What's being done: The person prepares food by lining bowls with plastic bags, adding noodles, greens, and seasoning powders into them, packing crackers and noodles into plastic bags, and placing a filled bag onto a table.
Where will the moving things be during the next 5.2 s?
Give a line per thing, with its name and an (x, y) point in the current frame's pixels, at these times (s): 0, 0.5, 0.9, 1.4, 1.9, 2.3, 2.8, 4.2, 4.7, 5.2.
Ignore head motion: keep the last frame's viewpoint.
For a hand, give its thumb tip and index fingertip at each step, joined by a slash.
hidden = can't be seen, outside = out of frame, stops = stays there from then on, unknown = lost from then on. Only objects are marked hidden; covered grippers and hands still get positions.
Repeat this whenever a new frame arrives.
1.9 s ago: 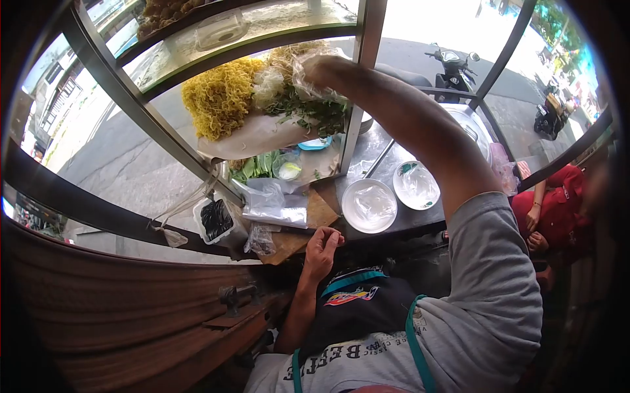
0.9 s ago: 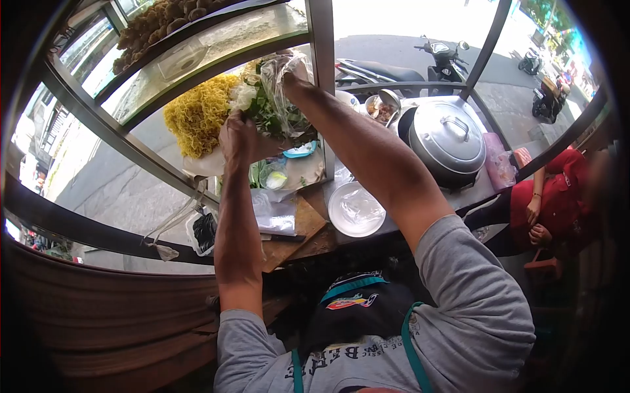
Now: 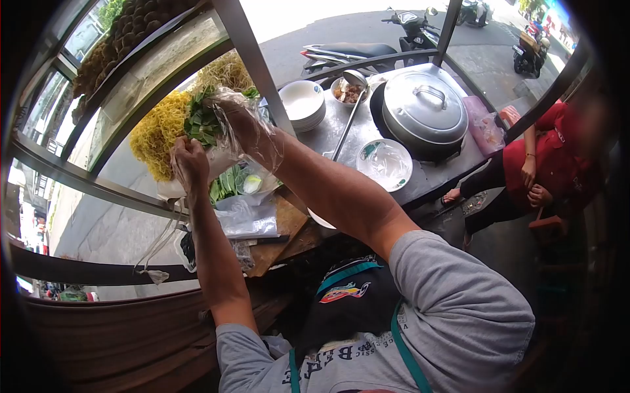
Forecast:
handful of greens and bean sprouts: (205, 116) (254, 148) (331, 196) (334, 199) (336, 202) stops
left hand: (192, 143)/(188, 138) (213, 177)/(217, 177) (321, 198)/(313, 199) (321, 192)/(318, 193) (320, 196)/(317, 198) (310, 208)/(307, 202) (295, 241)/(296, 234) (300, 237)/(302, 231) (298, 239)/(300, 234) (295, 238)/(297, 231)
right hand: (207, 97)/(199, 102) (267, 140)/(260, 143) (341, 204)/(334, 193) (344, 214)/(334, 207) (336, 205)/(331, 192) (246, 141)/(240, 131) (210, 83)/(206, 72) (221, 135)/(219, 121) (238, 104)/(240, 97) (223, 95)/(226, 89)

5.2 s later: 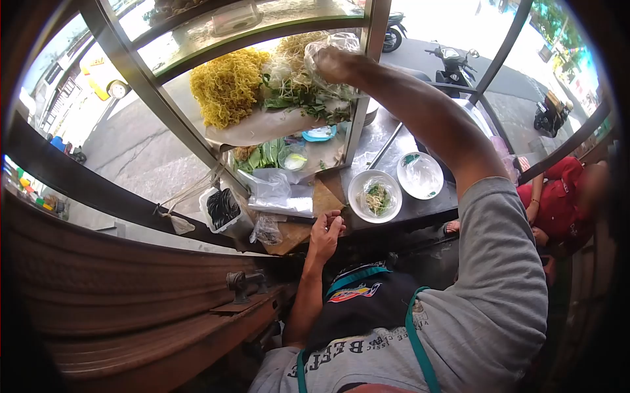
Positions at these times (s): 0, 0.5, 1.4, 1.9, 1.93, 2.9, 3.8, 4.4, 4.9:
clear jar of white seasoning: (294, 161) (294, 161) (294, 161) (294, 161) (294, 161) (331, 180) (373, 185) (370, 186) (403, 174)
small green spoon: (294, 163) (294, 163) (294, 163) (294, 163) (294, 163) (334, 171) (379, 186) (382, 185) (412, 176)
handful of chopped greens: hidden (303, 47) (419, 173) stops
left hand: (338, 218)/(340, 213) (291, 135)/(290, 127) (416, 167)/(410, 162) (373, 175)/(369, 174) (355, 175)/(352, 175) (309, 170)/(330, 165) (351, 178)/(366, 170) (347, 180)/(363, 172) (386, 165)/(397, 159)
right hand: (312, 66)/(311, 62) (313, 42)/(305, 48) (431, 178)/(428, 167) (427, 168)/(425, 156) (428, 158)/(426, 151) (348, 170)/(343, 159) (389, 187)/(386, 185) (393, 186)/(394, 183) (421, 177)/(419, 177)

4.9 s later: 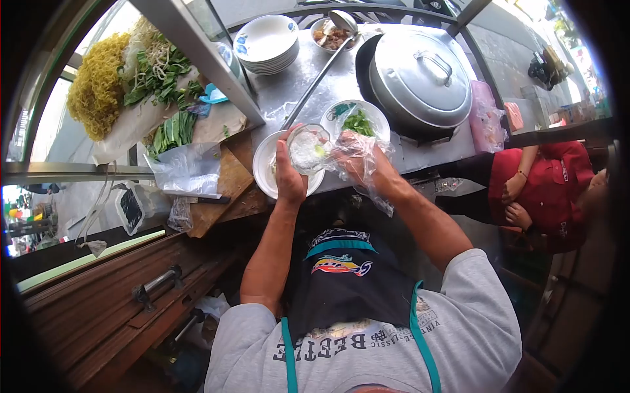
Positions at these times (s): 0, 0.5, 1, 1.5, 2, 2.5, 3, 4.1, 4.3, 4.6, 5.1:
clear jar of white seasoning: (308, 148) (335, 134) (298, 139) (218, 125) (212, 126) stops
small green spoon: (323, 149) (367, 129) (380, 117) (356, 115) (336, 122) (250, 157) (255, 171) (313, 153) (305, 158) (331, 160) (362, 137)
blue plastic seasoning container: (214, 94) (214, 94) (214, 94) (214, 94) (221, 94) (196, 154) (214, 172) (240, 160) (278, 155) (332, 144) (338, 125)
left hand: (276, 141)/(300, 126) (308, 126)/(326, 114) (283, 138)/(288, 122) (202, 123)/(203, 128) (206, 91)/(201, 95) (190, 167)/(192, 159) (220, 188)/(212, 187) (245, 178)/(234, 173) (276, 174)/(260, 166) (332, 164)/(310, 153) (337, 142)/(316, 139)
right hand: (335, 151)/(335, 149) (386, 132)/(386, 126) (397, 116)/(396, 115) (368, 123)/(370, 112) (345, 134)/(343, 125) (256, 162)/(257, 153) (248, 179)/(250, 173) (316, 163)/(321, 157) (321, 167)/(323, 159) (354, 164)/(352, 158) (391, 140)/(391, 134)

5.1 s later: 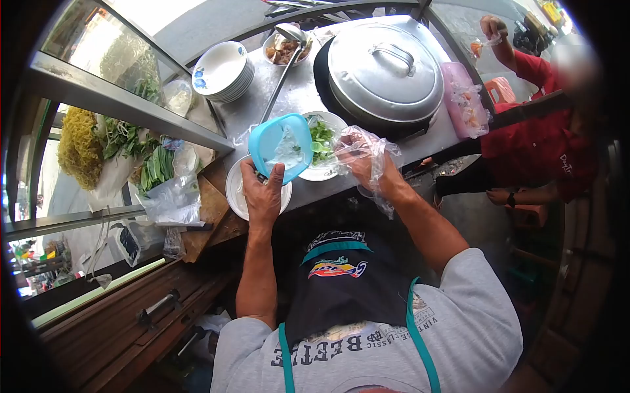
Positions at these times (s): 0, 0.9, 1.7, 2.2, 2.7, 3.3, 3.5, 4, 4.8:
small green spoon: (329, 146) (193, 132) stops
blue plastic seasoning container: (281, 147) (224, 183) (188, 131) (182, 136) stops
plastic bag of fried crackers: hidden hidden hidden hidden (132, 180) (140, 195) (153, 220) (166, 231) (170, 242)
plastic bag of fried crackers: hidden hidden hidden hidden hidden hidden hidden (131, 184) (163, 235)
left hand: (281, 165)/(267, 162) (202, 197)/(219, 188) (178, 120)/(179, 127) (162, 184)/(165, 185) (189, 253)/(193, 252) (140, 226)/(146, 211) (145, 229)/(150, 212) (158, 237)/(163, 220) (159, 251)/(169, 222)
right hand: (339, 150)/(341, 143) (256, 163)/(250, 154) (300, 191)/(296, 179) (239, 192)/(242, 186) (139, 180)/(135, 173) (141, 172)/(137, 161) (140, 164)/(136, 153) (136, 178)/(134, 163) (151, 123)/(150, 118)

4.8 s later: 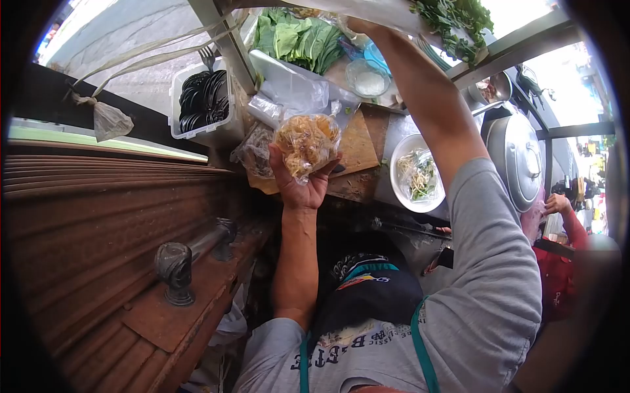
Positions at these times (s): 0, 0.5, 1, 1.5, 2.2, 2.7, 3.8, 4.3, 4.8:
plastic bag of fried crackers: (298, 152) (296, 170) (288, 142) (295, 128) stops
plastic bag of fried crackers: (316, 136) (310, 151) (313, 139) (325, 124) stops
plastic bag of yellow noodles: hidden hidden (377, 135) (376, 140) (442, 143) (465, 173) (464, 143) (411, 141) (422, 149)
plastic bag of yellow noodles: hidden hidden (353, 94) (356, 113) stops
left hand: (263, 150)/(302, 122) (258, 168)/(297, 141) (300, 130)/(292, 126) (333, 128)/(295, 105) (433, 115)/(432, 123) (445, 129)/(441, 133) (436, 104)/(429, 109) (403, 152)/(396, 148) outside
right hand: (352, 8)/(350, 3) (352, 9)/(354, 1) (382, 109)/(382, 91) (410, 127)/(417, 128) (491, 128)/(484, 96) (485, 153)/(478, 137) (489, 120)/(475, 109) (437, 27)/outside outside

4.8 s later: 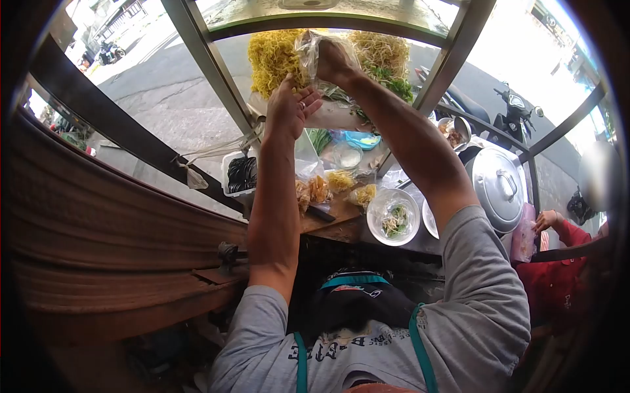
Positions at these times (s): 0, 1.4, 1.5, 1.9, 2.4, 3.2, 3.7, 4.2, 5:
plastic bag of yellow noodles: (363, 196) (388, 198) (390, 201) (379, 191) (375, 193) (398, 183) (401, 192) (350, 220) (343, 237)
plastic bag of yellow noodles: (340, 181) (340, 181) (340, 181) (340, 181) hidden hidden (360, 177) (338, 209) (334, 236)
left hand: (293, 79)/(299, 81) (379, 190)/(373, 193) (381, 194)/(374, 196) (372, 187)/(366, 192) (367, 176)/(361, 180) (365, 179)/(363, 172) (351, 168)/(355, 162) (352, 210)/(351, 201) (347, 204)/(351, 214)
right hand: (303, 64)/(305, 58) (381, 209)/(383, 200) (379, 208)/(379, 202) (377, 200)/(378, 192) (381, 187)/(382, 176) (410, 170)/(407, 158) (406, 178)/(403, 166) (351, 203)/(346, 190) (359, 205)/(362, 189)

